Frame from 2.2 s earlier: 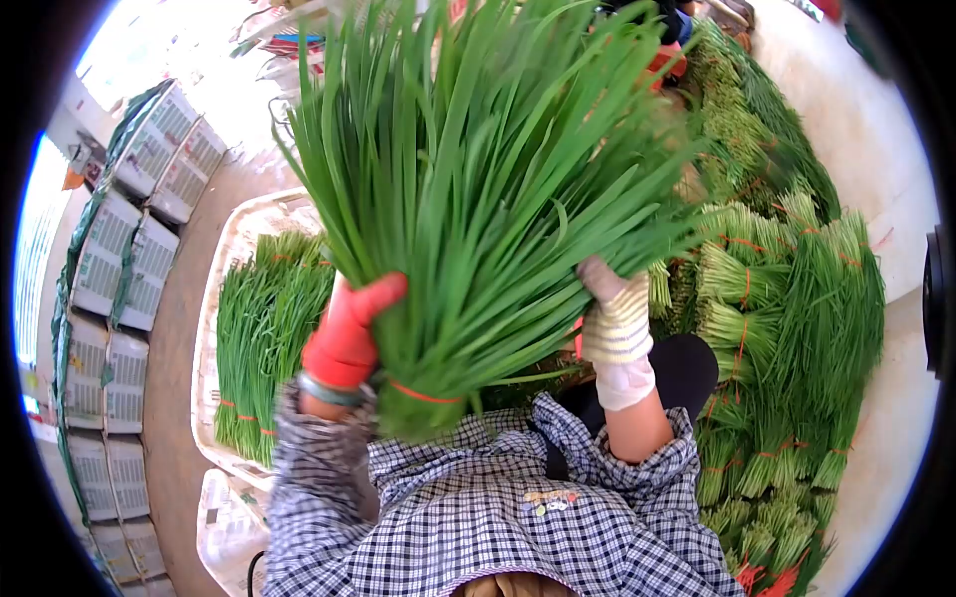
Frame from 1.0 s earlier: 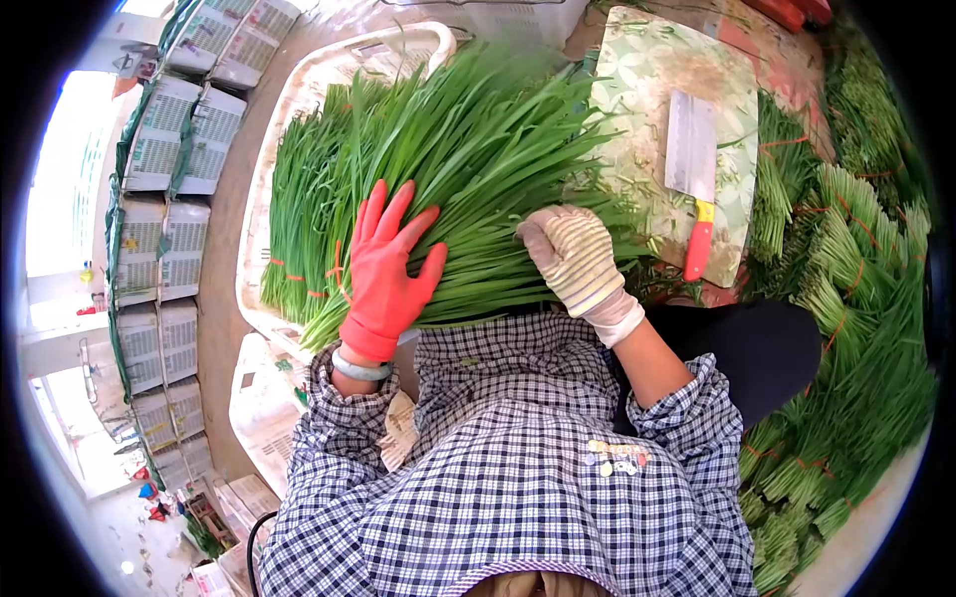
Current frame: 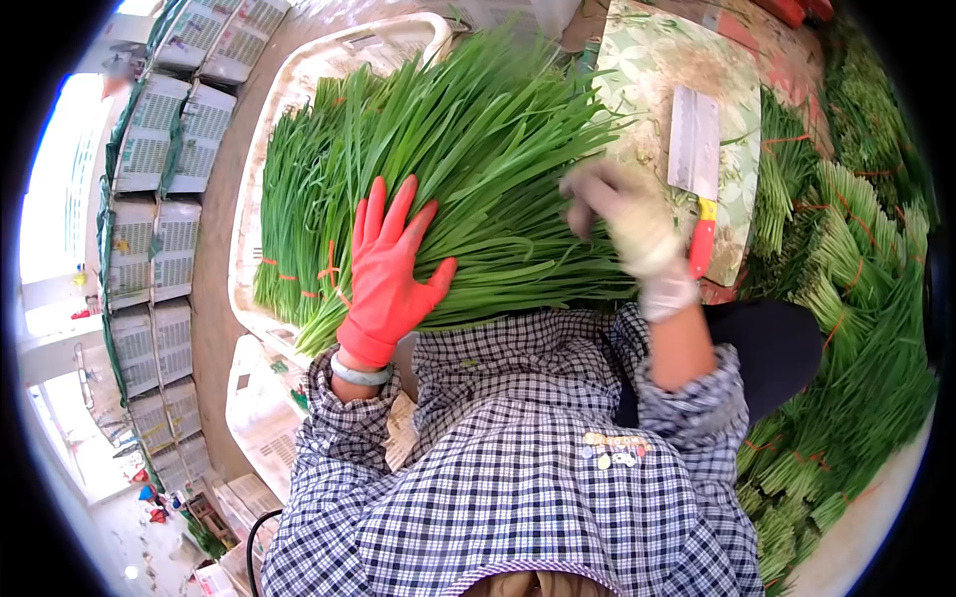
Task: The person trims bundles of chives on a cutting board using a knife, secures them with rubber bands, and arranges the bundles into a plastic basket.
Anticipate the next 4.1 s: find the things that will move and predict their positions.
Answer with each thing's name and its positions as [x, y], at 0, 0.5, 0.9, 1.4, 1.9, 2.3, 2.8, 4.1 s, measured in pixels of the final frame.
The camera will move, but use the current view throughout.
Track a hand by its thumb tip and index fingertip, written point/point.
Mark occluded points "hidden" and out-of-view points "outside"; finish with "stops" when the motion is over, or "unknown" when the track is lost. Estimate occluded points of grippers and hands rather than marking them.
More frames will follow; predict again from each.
tied bundle of green chives: [448, 197] [454, 199] [455, 196] [456, 196] [457, 196] [450, 199] [420, 206] [390, 234]
right hand: [578, 189]/[563, 192] [526, 239]/[529, 228] [519, 251]/[516, 229] [592, 248]/[575, 232] [517, 214]/[523, 214] [540, 224]/[536, 196] [493, 142]/[502, 146] [464, 279]/[412, 169]

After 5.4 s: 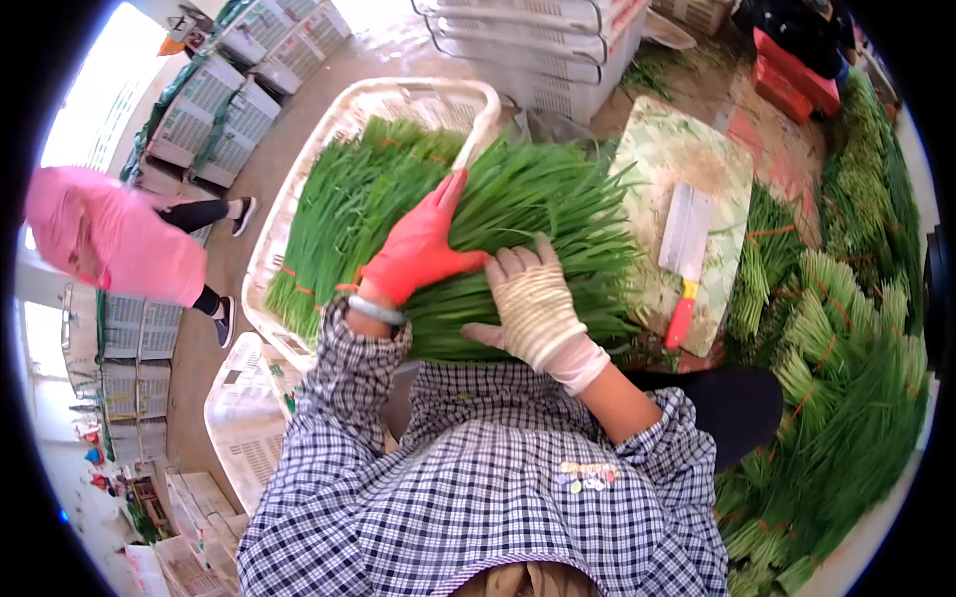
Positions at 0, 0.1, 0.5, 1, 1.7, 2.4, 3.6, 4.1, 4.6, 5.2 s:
tied bundle of green chives: [485, 254] [489, 267] [485, 266] [496, 271] [503, 257] [491, 260] [510, 258] [517, 267] [525, 269] [546, 299]
left hand: [477, 240]/[455, 167] [470, 246]/[460, 173] [467, 232]/[455, 163] [480, 271]/[507, 232] [477, 284]/[489, 227] [415, 293]/[397, 266] [479, 321]/[481, 264] [464, 284]/[471, 255] [467, 332]/[482, 278] [476, 356]/[502, 304]
right hand: [472, 325]/[495, 252] [481, 357]/[490, 283] [495, 359]/[493, 302] [506, 360]/[497, 324] [504, 359]/[494, 328] [515, 335]/[491, 340] [546, 293]/[530, 256] [542, 294]/[540, 261] [644, 252]/[641, 235] [620, 261]/[628, 258]

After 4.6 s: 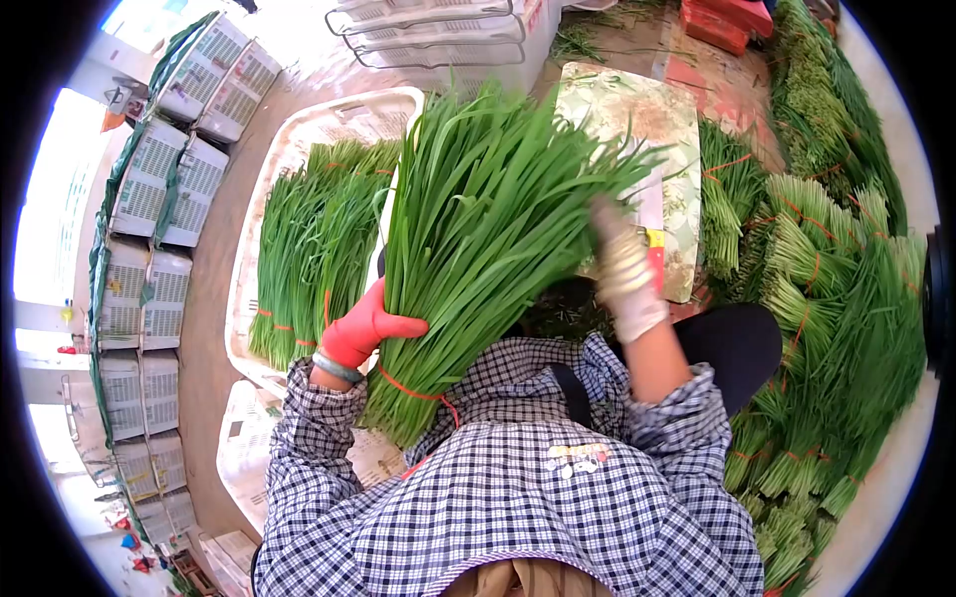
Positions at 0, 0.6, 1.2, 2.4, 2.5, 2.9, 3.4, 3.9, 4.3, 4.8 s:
tied bundle of green chives: [471, 254] [494, 279] [493, 280] [487, 170] [516, 167] [732, 147] [782, 126] [734, 185] stops
left hand: [425, 329]/[432, 273] [442, 352]/[458, 294] [448, 352]/[458, 291] [406, 187]/[438, 174] [457, 177]/[474, 158] [617, 125]/[577, 75] [557, 216]/[533, 180] [555, 211]/[534, 179] [552, 211]/[529, 182] [546, 215]/[518, 191]
right hand: [588, 208]/[585, 193] [559, 221]/[568, 216] [573, 216]/[576, 217] [530, 298]/[491, 255] [577, 275]/[512, 243] [785, 204]/[728, 149] [804, 149]/[783, 149] [738, 186]/[747, 199] [765, 190]/[779, 187] [801, 283]/[814, 234]

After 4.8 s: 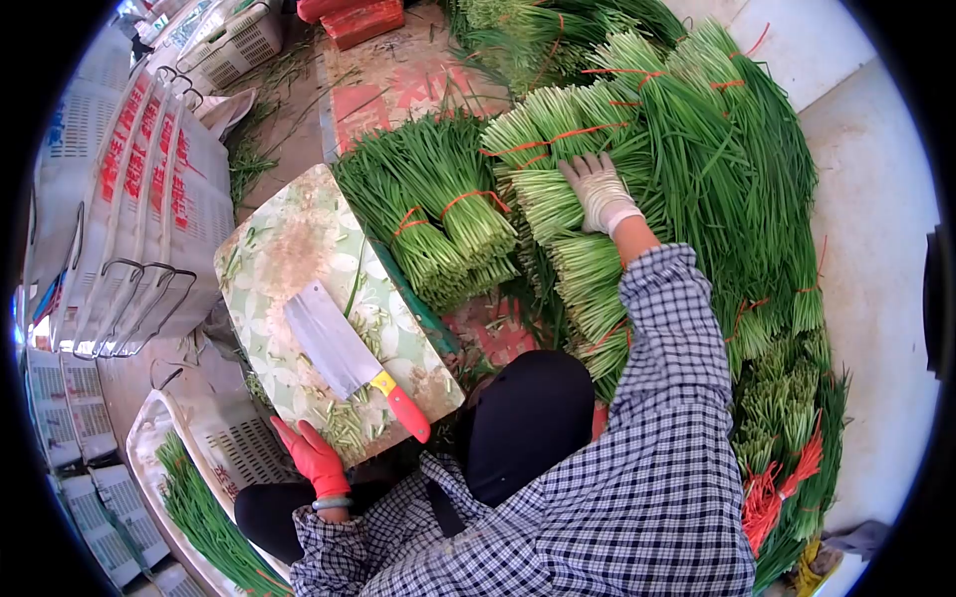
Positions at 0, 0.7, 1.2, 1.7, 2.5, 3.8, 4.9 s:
tied bundle of green chives: [600, 191] [615, 137] [187, 585] [136, 552] [234, 472] [247, 447] [215, 473]
cleaver with red handle: [350, 358] [350, 358] [350, 358] [344, 350] [325, 401] [326, 401] [321, 365]
left hand: [301, 423]/[272, 416] [309, 418]/[268, 415] outside/[182, 567] [159, 566]/[92, 492] [298, 443]/[238, 376] [314, 406]/[289, 385] [269, 448]/[233, 392]
right hand: [589, 222]/[567, 160] [633, 170]/[699, 88] unknown

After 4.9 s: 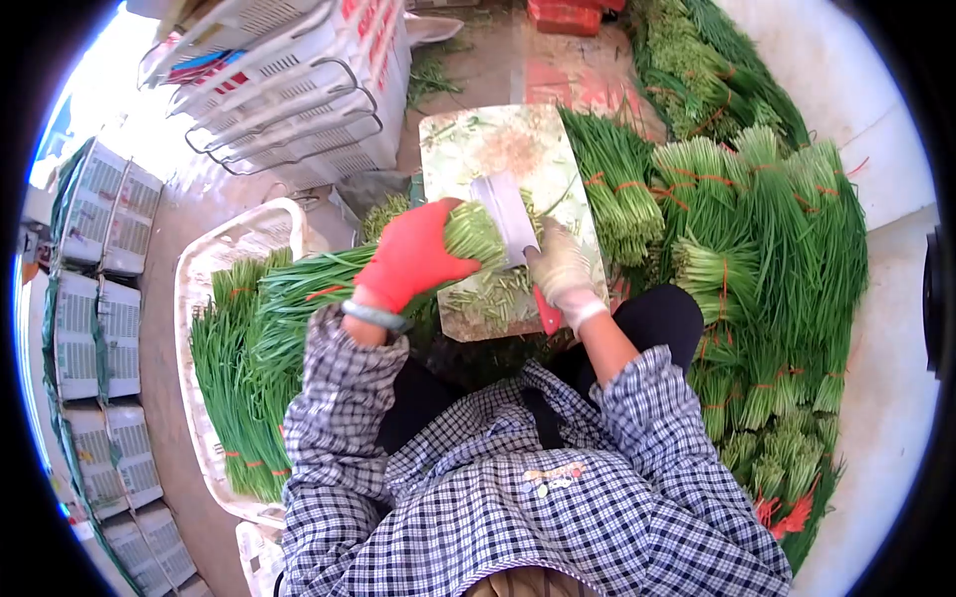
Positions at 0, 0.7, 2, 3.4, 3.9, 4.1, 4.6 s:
tied bundle of green chives: [366, 276] [480, 250] [449, 298] [534, 265] [495, 276] [460, 291] [472, 323]
left hand: [475, 266]/[456, 207] [430, 354]/[438, 305] [448, 340]/[449, 320] [451, 394]/[463, 388] [501, 344]/[488, 311] [414, 335]/[414, 308] [395, 317]/[438, 292]
right hand: [533, 242]/[543, 218] [535, 285]/[495, 263] [496, 282]/[518, 233] [577, 300]/[534, 284] [537, 286]/[534, 255] [529, 269]/[526, 238] [648, 178]/[643, 157]

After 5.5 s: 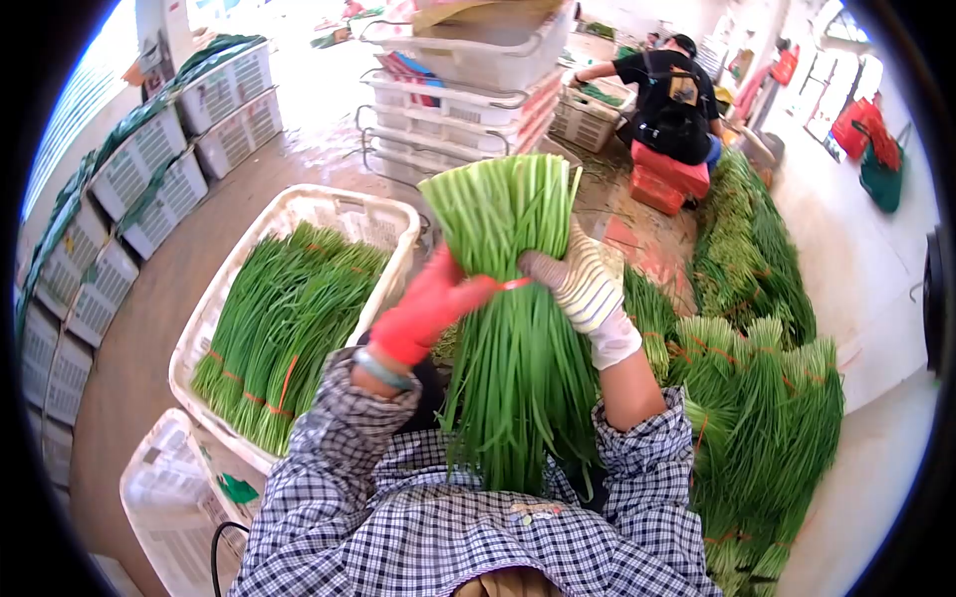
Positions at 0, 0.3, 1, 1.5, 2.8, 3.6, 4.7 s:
tied bundle of green chives: [511, 321] [482, 339] [488, 346] [495, 345] [416, 329] [406, 283] [276, 208]
left hand: [487, 277]/[481, 220] [481, 300]/[477, 259] [492, 310]/[477, 262] [500, 300]/[487, 263] [365, 316]/[406, 258] [386, 305]/[322, 235] [259, 195]/[249, 170]
right hand: [519, 259]/[536, 201] [501, 256]/[526, 202] [540, 262]/[537, 262] [547, 346]/[581, 256] [406, 366]/[446, 247] [411, 300]/[426, 223] [319, 225]/[302, 119]

